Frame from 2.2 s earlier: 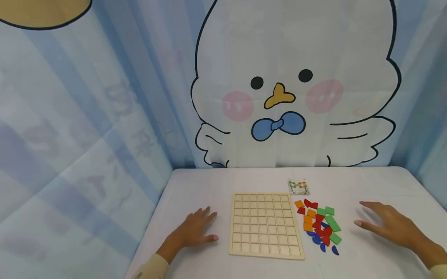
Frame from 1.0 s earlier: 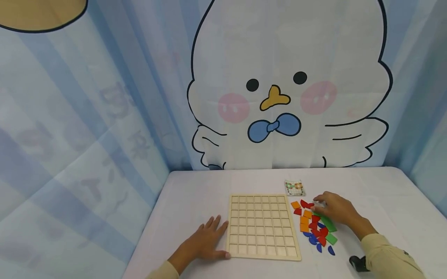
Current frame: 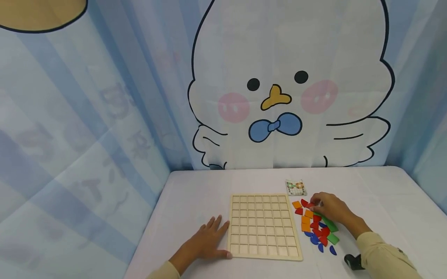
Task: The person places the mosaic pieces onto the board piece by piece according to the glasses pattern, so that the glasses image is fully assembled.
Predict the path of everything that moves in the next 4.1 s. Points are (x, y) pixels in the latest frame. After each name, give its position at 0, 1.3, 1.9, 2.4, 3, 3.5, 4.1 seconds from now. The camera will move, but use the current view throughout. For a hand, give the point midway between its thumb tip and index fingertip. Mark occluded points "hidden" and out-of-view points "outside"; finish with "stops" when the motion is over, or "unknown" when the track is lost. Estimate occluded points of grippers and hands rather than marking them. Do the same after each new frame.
red quarter-circle mosaic piece: (312, 205) (314, 205) (309, 204) (303, 203) (290, 205) (285, 206) (285, 206)
right hand: (310, 208) (309, 206) (305, 206) (299, 205) (287, 205) stops

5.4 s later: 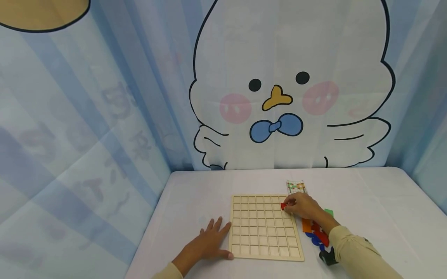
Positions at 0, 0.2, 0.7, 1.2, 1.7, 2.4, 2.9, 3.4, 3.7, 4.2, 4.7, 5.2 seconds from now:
orange square mosaic piece: (297, 205) (297, 205) (297, 205) (297, 205) (297, 205) (297, 205) (297, 205) (297, 205) (298, 205) (297, 206) (294, 204) (286, 204)
right hand: (284, 206) (285, 206) (289, 201) (308, 197) (304, 201) (297, 204) (295, 205) (293, 205) (293, 206) (294, 206) (293, 204) (287, 204)

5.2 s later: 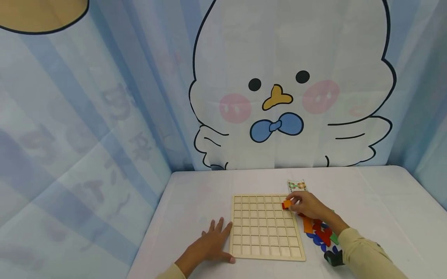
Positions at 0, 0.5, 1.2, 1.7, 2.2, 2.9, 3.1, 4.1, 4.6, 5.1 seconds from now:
orange square mosaic piece: (287, 204) (283, 205) (280, 204) stops
right hand: (288, 203) (283, 204) (280, 204) (278, 205) (279, 206) (279, 207) (279, 207) (298, 202) (305, 202) (305, 202)

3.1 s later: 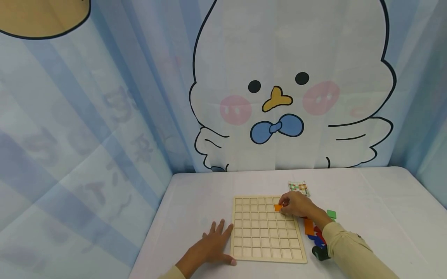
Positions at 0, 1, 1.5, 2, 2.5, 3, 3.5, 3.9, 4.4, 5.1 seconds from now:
red quarter-circle mosaic piece: hidden hidden (307, 203) (306, 203) (305, 203) (307, 202) (298, 203) (292, 205) (286, 206) (277, 207)
right hand: (280, 208) (299, 203) (306, 204) (306, 204) (304, 204) (302, 204) (295, 204) (290, 206) (284, 206) (277, 206)

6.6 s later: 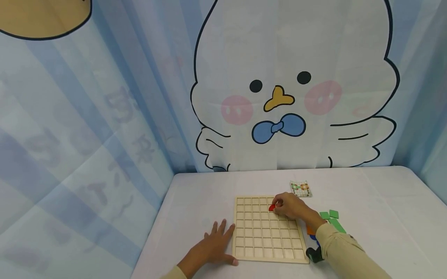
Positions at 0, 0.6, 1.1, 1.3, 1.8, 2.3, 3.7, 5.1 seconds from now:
orange square mosaic piece: (314, 217) (314, 217) (314, 217) (314, 217) (314, 217) (314, 216) (315, 212) (301, 212)
right hand: (273, 208) (273, 205) (289, 201) (298, 204) (310, 212) (312, 215) (310, 211) (299, 212)

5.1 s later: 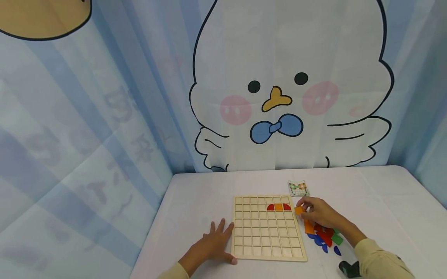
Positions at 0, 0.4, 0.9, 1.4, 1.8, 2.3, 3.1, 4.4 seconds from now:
orange square mosaic piece: (299, 211) (293, 210) (284, 213) (277, 213) (274, 214) stops
right hand: (297, 211) (292, 210) (284, 213) (278, 213) (274, 213) (272, 214) (274, 215) (304, 210)

